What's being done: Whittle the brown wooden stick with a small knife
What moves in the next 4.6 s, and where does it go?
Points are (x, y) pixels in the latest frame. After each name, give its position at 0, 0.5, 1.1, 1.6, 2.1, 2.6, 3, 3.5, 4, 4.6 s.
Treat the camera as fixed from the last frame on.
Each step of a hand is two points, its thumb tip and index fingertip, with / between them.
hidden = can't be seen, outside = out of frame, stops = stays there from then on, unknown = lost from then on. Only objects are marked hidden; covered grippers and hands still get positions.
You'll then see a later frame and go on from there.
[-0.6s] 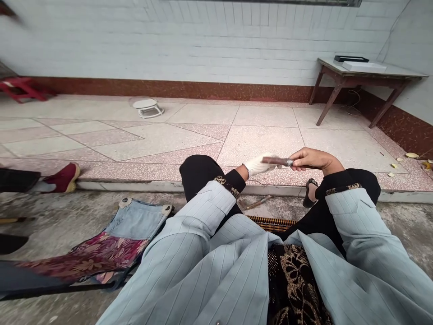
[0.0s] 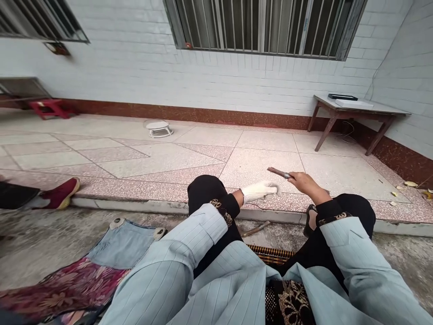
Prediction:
brown wooden stick wrapped with wire: (295, 179) (290, 188) (298, 169) (302, 181) (299, 183) (300, 170) (303, 187) (292, 183) (297, 171) (292, 194)
right hand: (289, 179)/(288, 179) (288, 194)/(286, 197) (295, 168)/(295, 170) (294, 182)/(295, 182) (297, 187)/(295, 190) (297, 172)/(297, 174) (294, 192)/(295, 193) (292, 187)/(292, 190) (293, 171)/(294, 174) (292, 201)/(291, 203)

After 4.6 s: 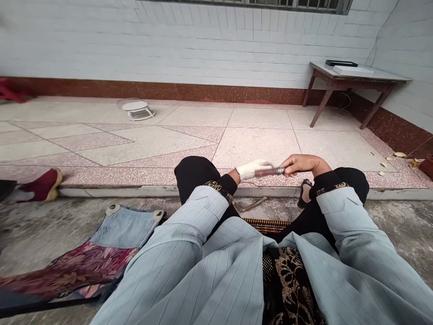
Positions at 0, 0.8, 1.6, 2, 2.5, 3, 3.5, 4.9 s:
brown wooden stick wrapped with wire: (285, 171) (287, 150) (286, 154) (285, 147) (291, 136) (292, 138) (295, 139) (284, 151)
left hand: (274, 170)/(273, 173) (275, 169)/(275, 174) (274, 167)/(273, 172) (273, 161)/(275, 166) (267, 157)/(270, 156) (277, 166)/(281, 163) (275, 163)/(276, 163) (269, 157)/(268, 161)
right hand: (286, 177)/(284, 179) (284, 153)/(285, 154) (284, 156)/(287, 161) (281, 149)/(282, 150) (291, 137)/(286, 138) (291, 133)/(287, 134) (294, 131)/(290, 134) (273, 151)/(276, 150)

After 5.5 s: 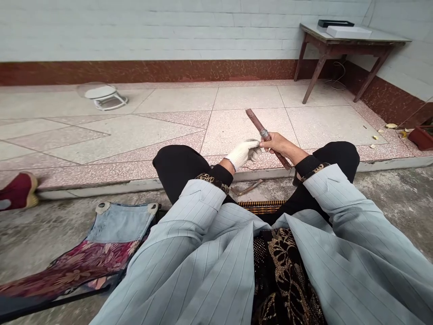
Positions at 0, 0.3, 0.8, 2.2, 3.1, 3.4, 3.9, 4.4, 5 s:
left hand: (260, 143)/(260, 145) (260, 147)/(260, 149) (258, 152)/(260, 150) (260, 152)/(260, 151) unknown
right hand: (259, 145)/(263, 142) (261, 146)/(265, 143) (264, 149)/(265, 146) (262, 151)/(263, 146) (259, 153)/(263, 151) (261, 154)/(264, 151) (261, 150)/(265, 147) unknown

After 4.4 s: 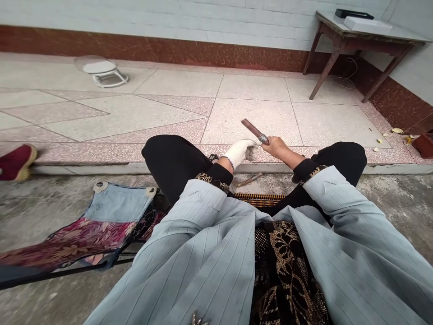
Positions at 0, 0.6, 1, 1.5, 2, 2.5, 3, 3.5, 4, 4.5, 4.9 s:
left hand: (257, 143)/(256, 145) (252, 138)/(256, 136) (255, 138)/(258, 133) (257, 144)/(263, 138) (261, 142)/(264, 141) (259, 137)/(258, 136) (261, 144)/(260, 147) (258, 138)/(256, 142) (260, 136)/(258, 137) (255, 135)/(254, 135) (256, 140)/(263, 139)

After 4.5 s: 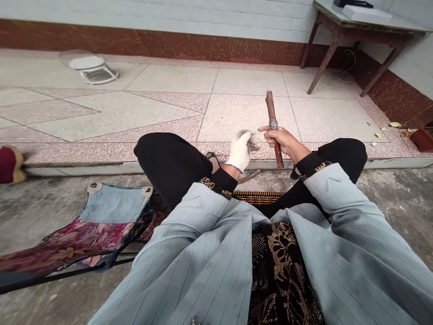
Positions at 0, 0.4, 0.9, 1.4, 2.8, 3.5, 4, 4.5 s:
brown wooden stick wrapped with wire: (275, 130) (277, 131) (276, 130) (275, 129) (275, 131) (276, 130) (284, 115) (299, 114)
left hand: (252, 132)/(251, 132) (253, 138)/(260, 136) (255, 141)/(259, 143) (254, 134)/(259, 143) (248, 126)/(252, 123) (248, 133)/(248, 133) (242, 123)/(246, 123) (236, 147)/(236, 153)
right hand: (265, 136)/(259, 131) (265, 131)/(261, 128) (264, 131)/(261, 125) (262, 133)/(260, 125) (263, 134)/(256, 121) (265, 137)/(256, 123) (269, 125)/(264, 118) (286, 112)/(289, 112)

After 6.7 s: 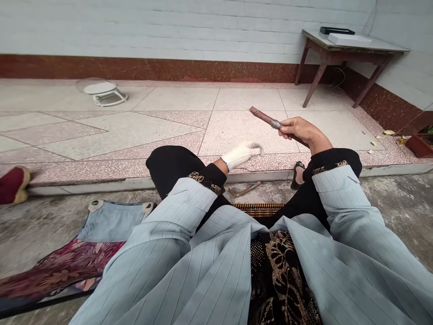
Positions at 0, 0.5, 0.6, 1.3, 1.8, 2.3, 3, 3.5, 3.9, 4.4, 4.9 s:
brown wooden stick wrapped with wire: (281, 127) (275, 161) (278, 156) (283, 123) (285, 127) (285, 151) (280, 135) (279, 156) (274, 139) (278, 131) (280, 165)
left hand: (262, 151)/(263, 156) (260, 151)/(260, 155) (262, 151)/(262, 155) (262, 150)/(265, 153) (268, 154)/(270, 157) (257, 150)/(259, 154) (265, 154)/(267, 157) (263, 155)/(266, 154) (264, 145)/(267, 145) (269, 149)/(270, 153) (264, 160)/(265, 162)
right hand: (281, 131)/(279, 133) (280, 166)/(274, 166) (281, 162)/(274, 163) (279, 124)/(281, 126) (281, 129)/(278, 124) (281, 155)/(276, 157) (276, 138)/(270, 136) (280, 160)/(274, 163) (273, 143)/(263, 136) (275, 133)/(270, 125) (283, 169)/(272, 170)

